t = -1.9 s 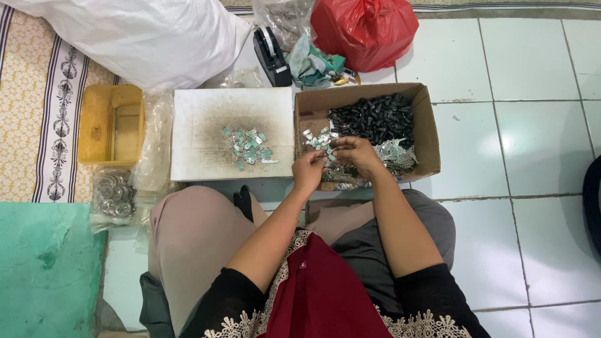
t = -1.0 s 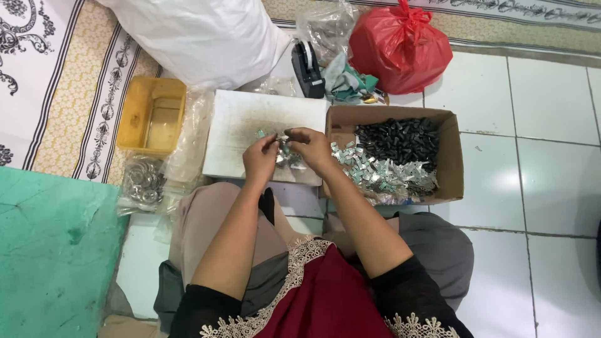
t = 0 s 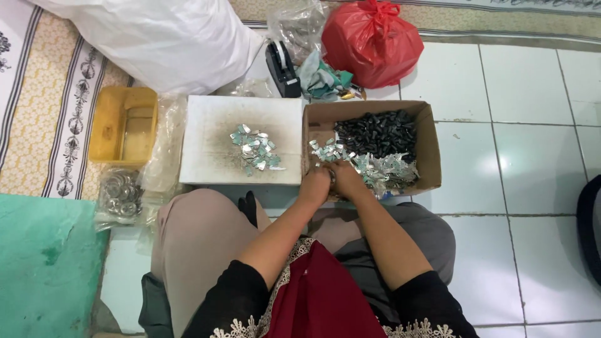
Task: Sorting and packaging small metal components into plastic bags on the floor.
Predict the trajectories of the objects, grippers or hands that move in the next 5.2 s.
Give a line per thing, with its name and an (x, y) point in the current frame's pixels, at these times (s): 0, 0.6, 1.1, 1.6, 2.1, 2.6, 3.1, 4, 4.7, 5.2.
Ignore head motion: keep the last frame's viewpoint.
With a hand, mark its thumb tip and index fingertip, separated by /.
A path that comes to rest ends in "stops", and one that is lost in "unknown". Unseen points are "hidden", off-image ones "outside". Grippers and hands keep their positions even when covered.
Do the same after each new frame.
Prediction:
handful of small metal pieces: hidden hidden hidden (332, 169) (330, 164) (331, 160) (329, 159) (247, 141) hidden hidden
left hand: (324, 177)/(323, 176) (323, 179)/(323, 182) (322, 178)/(322, 181) (327, 173)/(327, 174) (332, 166)/(326, 167) (328, 160)/(326, 160) (325, 159)/(324, 158) (249, 145)/(248, 136) (327, 190)/(324, 165) (323, 183)/(321, 180)
right hand: (327, 187)/(326, 167) (327, 181)/(327, 171) (331, 182)/(329, 175) (333, 172)/(333, 167) (334, 165)/(334, 158) (334, 163)/(337, 152) (332, 159)/(335, 150) (288, 150)/(285, 139) (331, 179)/(327, 167) (328, 183)/(325, 176)

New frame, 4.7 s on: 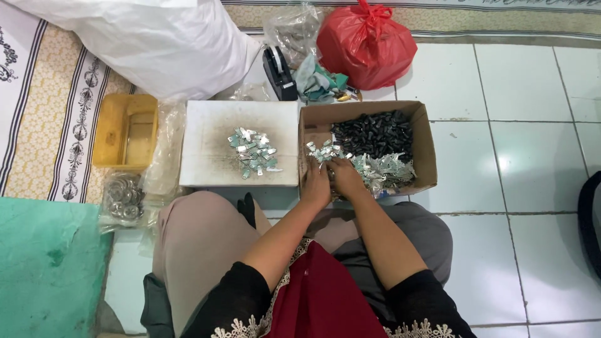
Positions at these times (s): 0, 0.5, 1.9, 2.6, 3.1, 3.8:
handful of small metal pieces: hidden hidden (330, 168) (331, 167) (331, 164) (249, 142)
left hand: (326, 187)/(323, 162) (322, 181)/(320, 178) (327, 170)/(324, 165) (330, 171)/(326, 166) (329, 168)/(327, 161) (246, 150)/(241, 135)
right hand: (330, 176)/(325, 165) (327, 181)/(324, 174) (332, 169)/(335, 160) (332, 164)/(334, 158) (333, 159)/(335, 157) (256, 146)/(258, 138)

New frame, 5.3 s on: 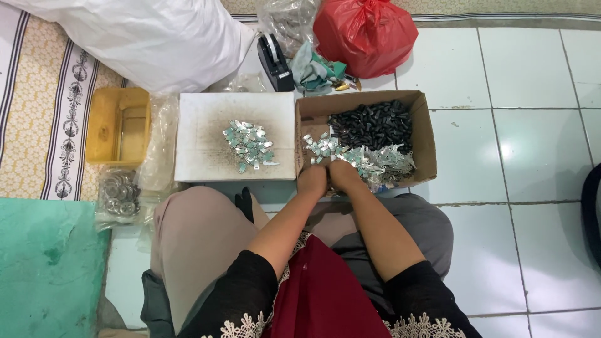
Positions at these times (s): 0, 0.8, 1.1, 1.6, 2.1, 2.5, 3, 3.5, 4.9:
handful of small metal pieces: hidden (326, 163) (327, 157) (326, 153) (275, 152) (238, 142) hidden hidden hidden
left hand: (319, 176)/(320, 180) (323, 164)/(323, 158) (324, 162)/(324, 155) (319, 159)/(317, 149) (270, 155)/(266, 141) (243, 144)/(239, 130) (323, 171)/(324, 167) (317, 168)/(316, 169) (315, 164)/(314, 164)
right hand: (334, 177)/(332, 175) (327, 162)/(331, 157) (328, 154)/(333, 150) (329, 151)/(332, 141) (280, 149)/(285, 139) (281, 143)/(282, 129) (331, 167)/(327, 163) (331, 155)/(334, 147) (320, 168)/(320, 159)

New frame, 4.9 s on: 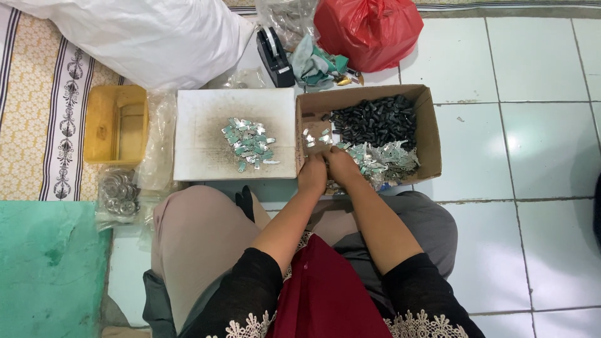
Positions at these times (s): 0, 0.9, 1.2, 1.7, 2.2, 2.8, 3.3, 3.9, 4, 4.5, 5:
handful of small metal pieces: (327, 154) (329, 153) (330, 151) (285, 139) (239, 142) (247, 153) hidden hidden hidden hidden hidden
left hand: (318, 163)/(317, 163) (323, 162)/(325, 155) (324, 159)/(321, 148) (283, 144)/(277, 134) (229, 150)/(224, 133) (250, 167)/(238, 147) (304, 170)/(308, 163) (322, 172)/(321, 174) (323, 176)/(323, 179) (326, 171)/(327, 168) (311, 151)/(309, 149)
right hand: (323, 166)/(323, 157) (331, 156)/(329, 148) (331, 152)/(333, 143) (291, 139)/(296, 126) (251, 146)/(246, 134) (263, 156)/(258, 146) (334, 157)/(331, 149) (333, 174)/(331, 169) (334, 173)/(332, 172) (334, 167)/(331, 161) (311, 145)/(318, 137)

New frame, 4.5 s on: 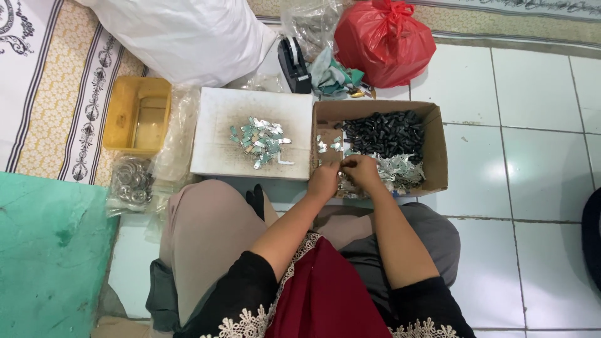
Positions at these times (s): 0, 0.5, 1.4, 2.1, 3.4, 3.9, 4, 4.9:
small clear plastic bag: hidden hidden hidden (172, 169) (277, 197) (286, 178) (279, 185) (283, 194)
left hand: (336, 173)/(336, 170) (324, 151)/(323, 148) (186, 160)/(190, 145) (171, 180)/(159, 168) (290, 183)/(284, 189) (269, 195)/(263, 183) (265, 196)/(256, 177) (279, 206)/(275, 194)
right hand: (343, 170)/(340, 164) (325, 146)/(331, 138) (233, 145)/(227, 140) (182, 169)/(182, 167) (269, 209)/(278, 191) (291, 192)/(296, 188) (289, 196)/(289, 186) (289, 206)/(284, 182)

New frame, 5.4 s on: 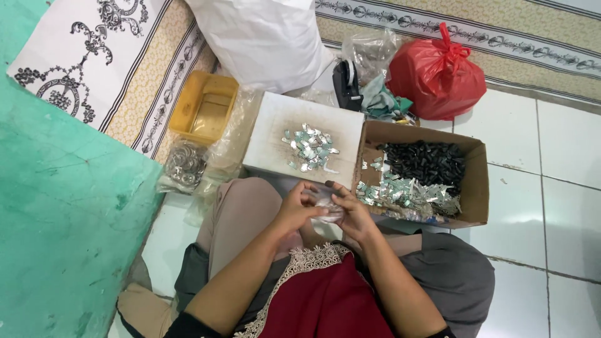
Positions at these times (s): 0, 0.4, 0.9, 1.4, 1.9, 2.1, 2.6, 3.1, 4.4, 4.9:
small clear plastic bag: (327, 207) (316, 214) (316, 202) (321, 200) (321, 198) (322, 195) (308, 166) (293, 162) (289, 150) (294, 153)
left hand: (327, 213)/(317, 192) (308, 204)/(310, 202) (310, 198)/(312, 187) (311, 195)/(314, 185) (314, 192)/(312, 182) (317, 192)/(314, 181) (299, 162)/(290, 159) (286, 150)/(281, 147) (281, 147)/(270, 143) (287, 153)/(275, 144)
right hand: (332, 197)/(327, 184) (313, 211)/(318, 205) (325, 170)/(328, 159) (313, 164)/(307, 159) (309, 173)/(308, 160) (317, 154)/(313, 150) (318, 146)/(321, 134) (298, 152)/(288, 149) (310, 153)/(309, 136) (310, 151)/(309, 139)

